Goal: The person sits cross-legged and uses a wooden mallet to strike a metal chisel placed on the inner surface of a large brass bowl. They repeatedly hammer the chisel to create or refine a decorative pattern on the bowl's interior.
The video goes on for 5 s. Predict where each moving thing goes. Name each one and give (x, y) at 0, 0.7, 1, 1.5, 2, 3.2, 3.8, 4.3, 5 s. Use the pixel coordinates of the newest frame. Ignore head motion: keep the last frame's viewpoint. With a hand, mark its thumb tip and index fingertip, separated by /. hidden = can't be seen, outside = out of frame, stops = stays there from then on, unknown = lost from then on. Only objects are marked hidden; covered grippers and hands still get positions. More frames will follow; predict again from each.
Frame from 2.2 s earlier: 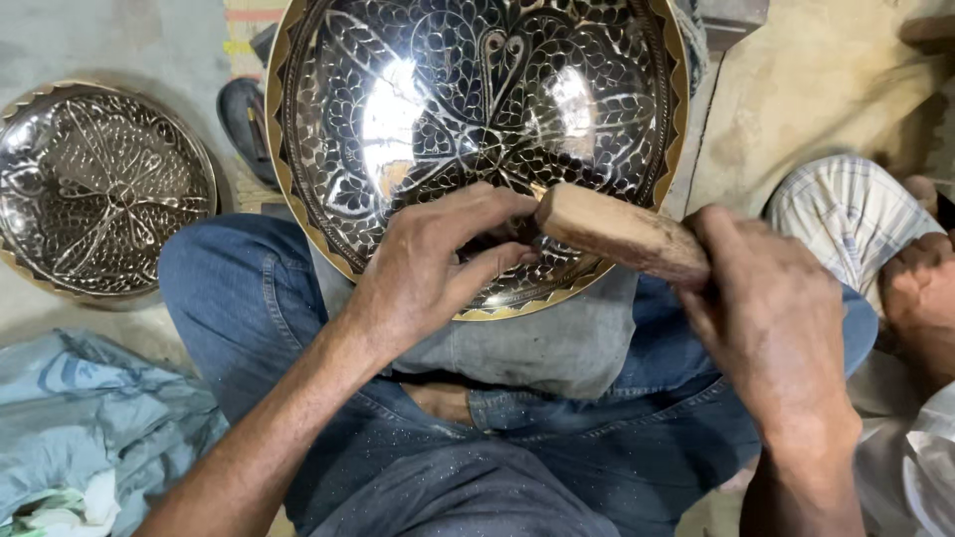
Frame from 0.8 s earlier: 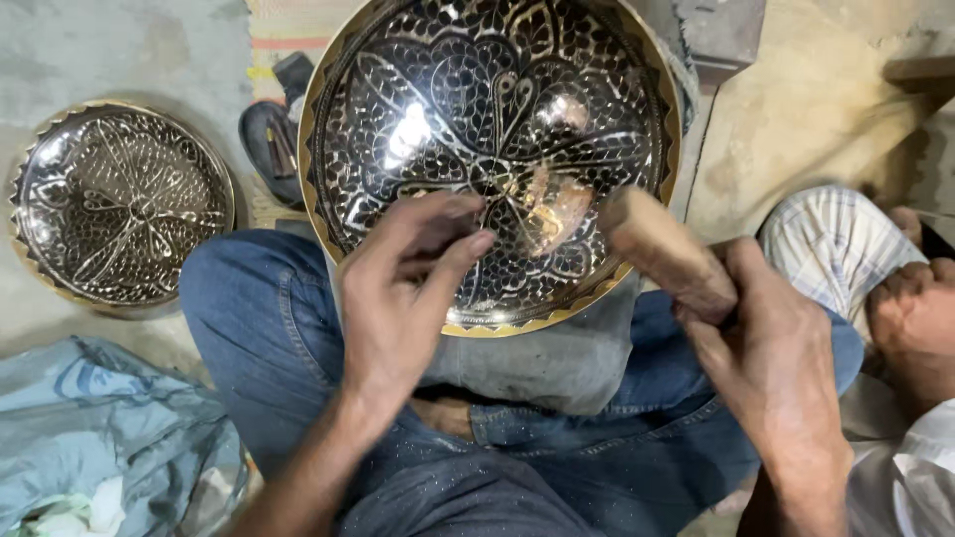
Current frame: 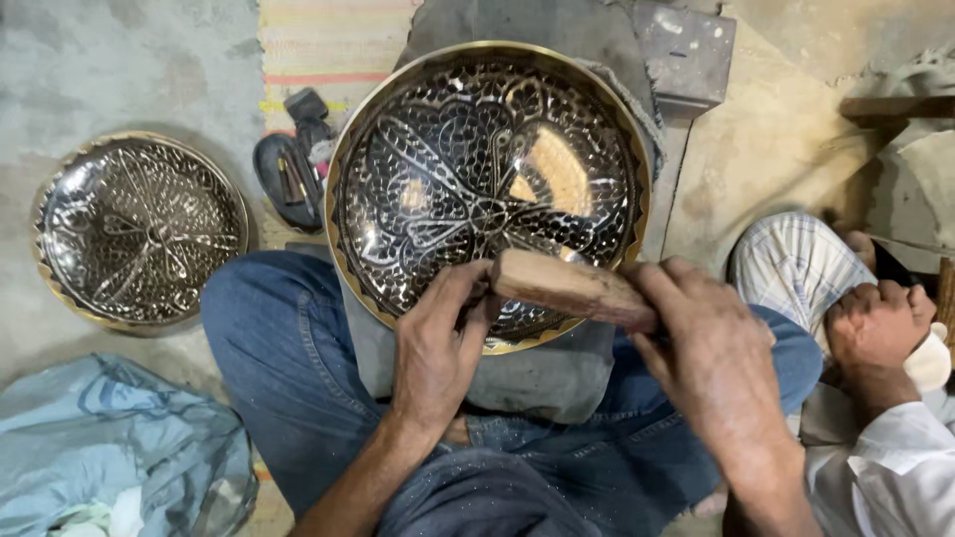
wooden mallet: (585, 294) (603, 277) (602, 263) (609, 285) (599, 255) (597, 255) (601, 250) (591, 272) (594, 275)
small metal chisel: (486, 286) (489, 277) (490, 273) (499, 286) (506, 277) (507, 273) (508, 272) hidden hidden
left hand: (489, 298)/(485, 264) (500, 290)/(494, 256) (501, 288)/(496, 255) (508, 304)/(502, 266) stops
right hand: (637, 339)/(637, 272) (648, 313)/(652, 254) (653, 306)/(655, 243) (658, 316)/(668, 272) (646, 305)/(662, 256) (653, 306)/(670, 270) (642, 308)/(668, 262) (651, 304)/(667, 273) (651, 302)/(661, 261)

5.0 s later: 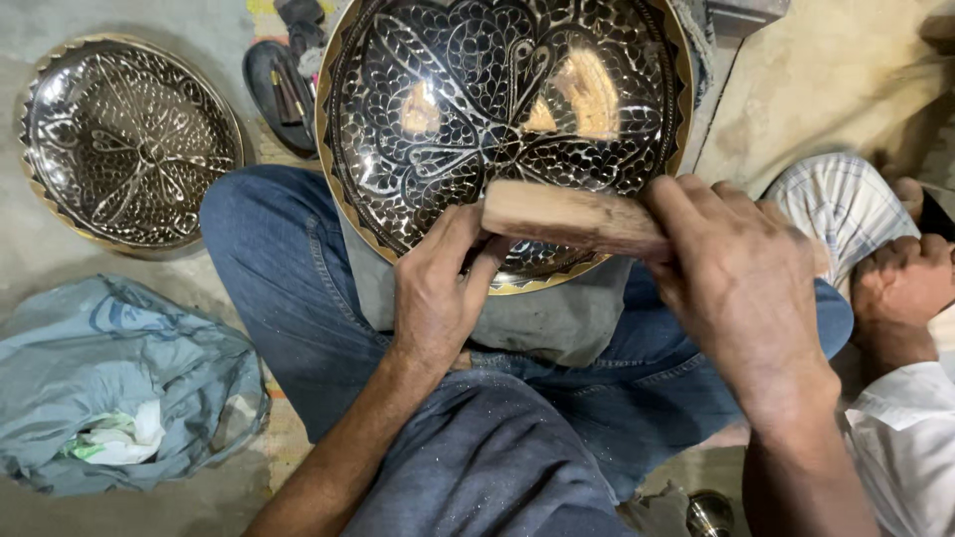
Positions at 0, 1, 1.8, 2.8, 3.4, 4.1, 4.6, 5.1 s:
large engraved brass bowl: (504, 119) (504, 119) (547, 172) stops
wooden mallet: (594, 222) (703, 205) (692, 272) (628, 286) (611, 290) (690, 270) (667, 277) (652, 305)
small metal chisel: hidden (250, 191) hidden (542, 265) (543, 272) (545, 279) stops
left hand: (505, 243)/(493, 208) (267, 175)/(261, 163) (402, 218)/(399, 188) (532, 284)/(536, 241) (531, 288)/(530, 242) (551, 309)/(540, 274) (547, 304)/(542, 268) (547, 303)/(545, 268)
right hand: (654, 255)/(671, 211) (640, 232)/(641, 242) (624, 305)/(637, 280) (668, 345)/(698, 275) (662, 346)/(679, 288) (697, 346)/(737, 299) (701, 350)/(740, 313) (710, 356)/(732, 314)

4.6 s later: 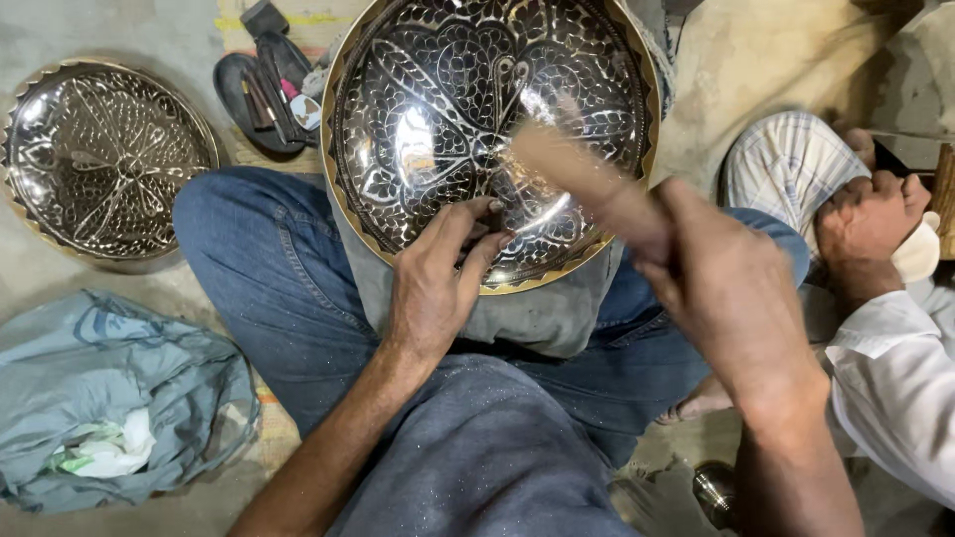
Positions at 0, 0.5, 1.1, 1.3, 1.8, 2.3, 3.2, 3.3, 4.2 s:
wooden mallet: (604, 197) (594, 226) (586, 218) (604, 195) (589, 198) (674, 149) (590, 215) (592, 217) (591, 237)
right hand: (645, 263)/(673, 218) (655, 268)/(664, 219) (639, 257)/(664, 227) (644, 263)/(670, 218) (643, 257)/(667, 224) (671, 218)/(694, 194) (639, 266)/(664, 234) (637, 273)/(662, 235) (637, 284)/(654, 246)

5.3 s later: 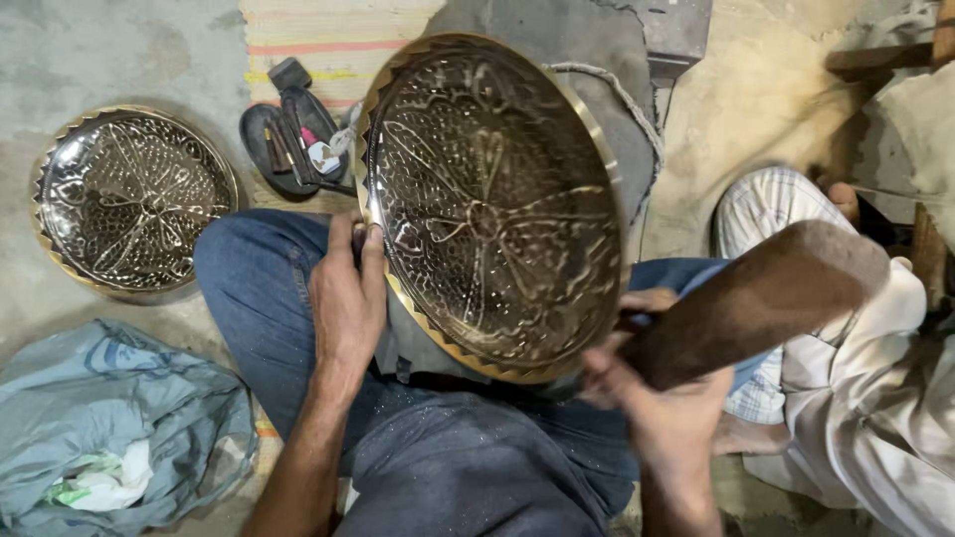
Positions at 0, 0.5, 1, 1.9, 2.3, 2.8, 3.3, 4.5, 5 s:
large engraved brass bowl: (489, 209) (434, 221) (486, 195) (489, 192) (488, 193) (493, 191) stops
wooden mallet: (746, 310) (601, 276) (666, 229) (624, 266) (578, 298) (637, 247) (553, 288) (524, 241) (543, 249)
small metal chisel: (360, 236) (358, 236) (331, 256) (448, 270) (459, 268) (459, 268) (446, 270) (431, 278) (431, 280)
left hand: (372, 229)/(365, 217) (374, 229)/(372, 216) (352, 247)/(343, 233) (468, 289)/(454, 262) (471, 289)/(459, 260) (472, 290)/(457, 264) (453, 291)/(442, 262) (446, 286)/(426, 260) (451, 284)/(430, 260)
right hand: (596, 356)/(634, 309) (494, 402)/(530, 306) (602, 268)/(624, 247) (579, 310)/(607, 301) (582, 344)/(608, 308) (596, 292)/(631, 263) (583, 341)/(598, 281) (587, 245)/(600, 248) (594, 259)/(611, 238)

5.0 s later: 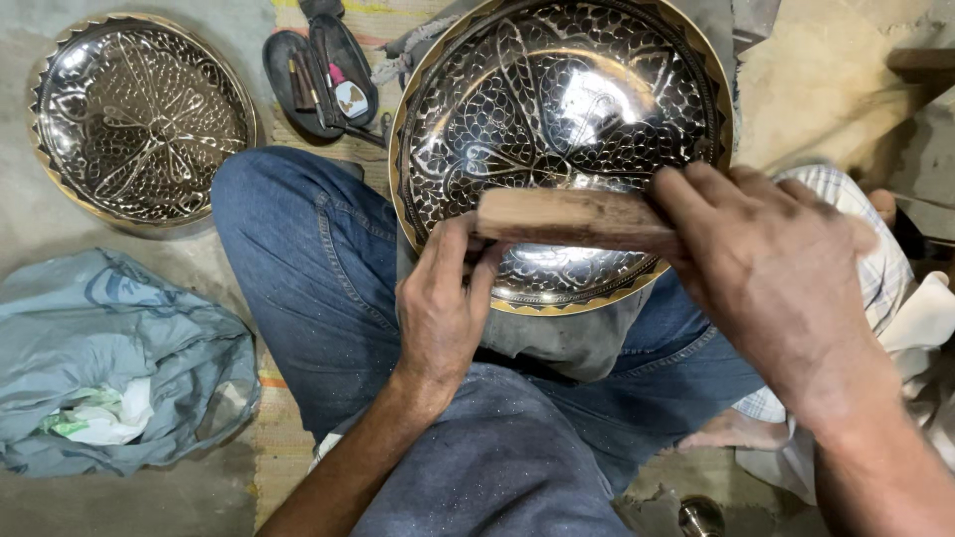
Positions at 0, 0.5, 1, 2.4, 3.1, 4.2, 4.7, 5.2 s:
wooden mallet: (604, 221) (600, 184) (597, 197) (607, 232) (606, 232) (594, 237) (603, 218) (596, 241)
small metal chisel: (475, 242) (487, 231) (487, 226) (481, 243) (484, 240) (494, 233) (503, 221) (499, 239)
left hand: (496, 248)/(477, 220) (497, 251)/(479, 219) (494, 249)/(481, 220) (490, 250)/(479, 217) (496, 248)/(483, 216) (494, 247)/(490, 211) stops
right hand: (660, 238)/(685, 217) (660, 233)/(688, 212) (656, 229)/(675, 208) (685, 236)/(693, 232) (667, 242)/(684, 234) (663, 272)/(678, 241) (646, 274)/(676, 247) (661, 282)/(676, 249)

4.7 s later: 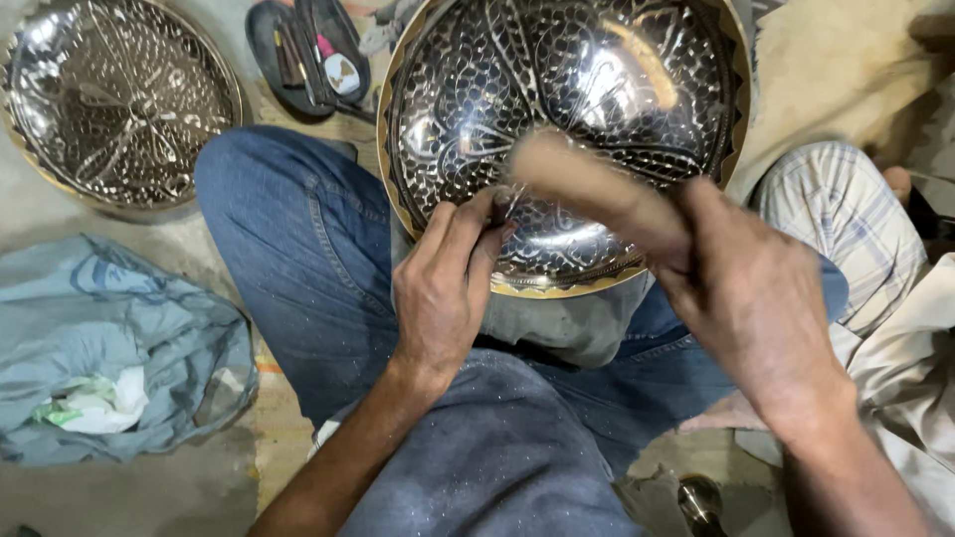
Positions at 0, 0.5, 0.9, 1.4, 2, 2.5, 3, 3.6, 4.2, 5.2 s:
wooden mallet: (609, 197) (601, 222) (612, 218) (626, 226) (646, 214) (752, 204) (651, 208) (667, 208) (618, 235) (620, 231)
small metal chisel: (501, 201) (497, 220) (506, 214) (517, 206) (522, 205) (521, 200) (521, 201) (523, 198) (518, 202) (513, 201)
left hand: (495, 232)/(489, 192) (498, 231)/(492, 191) (510, 230)/(506, 198) (519, 226)/(516, 193) (515, 226)/(509, 194) (520, 228)/(512, 187) stops
right hand: (654, 256)/(687, 227) (670, 265)/(689, 230) (669, 273)/(687, 218) (685, 276)/(702, 227) (671, 275)/(710, 242) (687, 243)/(755, 214) (672, 287)/(711, 231) (673, 273)/(716, 234) (674, 271)/(700, 254) (679, 277)/(705, 241)

